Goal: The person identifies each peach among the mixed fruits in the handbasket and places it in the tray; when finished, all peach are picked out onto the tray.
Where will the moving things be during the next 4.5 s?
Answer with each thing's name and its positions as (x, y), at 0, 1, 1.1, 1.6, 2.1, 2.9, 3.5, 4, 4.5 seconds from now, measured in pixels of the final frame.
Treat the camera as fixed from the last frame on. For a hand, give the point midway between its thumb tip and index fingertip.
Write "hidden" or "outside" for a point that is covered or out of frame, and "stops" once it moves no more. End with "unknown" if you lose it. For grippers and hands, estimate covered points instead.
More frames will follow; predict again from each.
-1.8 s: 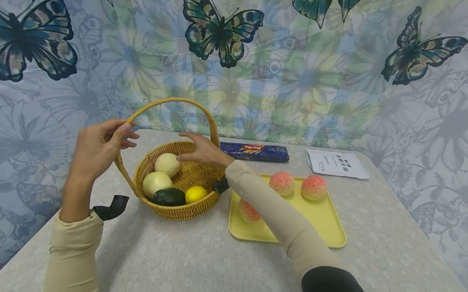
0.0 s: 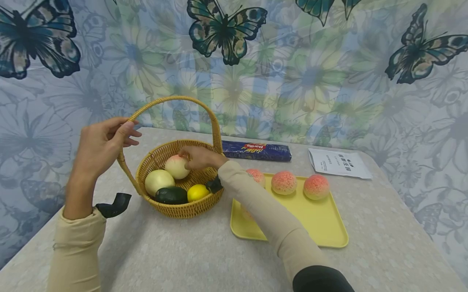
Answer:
pink and cream peach: (177, 167) (185, 171) (184, 171) (185, 166) (186, 166) (193, 168) (201, 167) stops
right hand: (176, 162) (177, 167) (176, 167) (172, 163) (175, 160) (183, 164) (193, 161) stops

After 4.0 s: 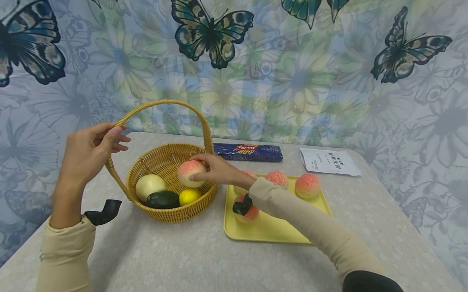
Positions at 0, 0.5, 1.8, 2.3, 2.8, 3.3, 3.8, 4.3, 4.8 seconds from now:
pink and cream peach: (192, 174) (194, 173) (223, 178) (233, 183) (239, 185) (246, 186) (249, 187) (256, 188) (265, 186)
right hand: (184, 168) (187, 167) (217, 171) (226, 176) (234, 178) (239, 180) (244, 181) (251, 181) (260, 179)

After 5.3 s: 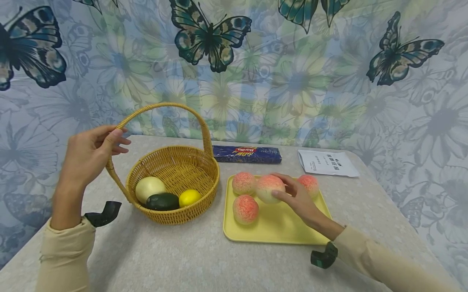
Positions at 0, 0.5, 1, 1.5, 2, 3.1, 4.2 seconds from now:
pink and cream peach: (271, 189) (272, 196) (276, 201) (277, 206) (279, 209) stops
right hand: (265, 183) (269, 189) (272, 195) (273, 199) (274, 203) stops

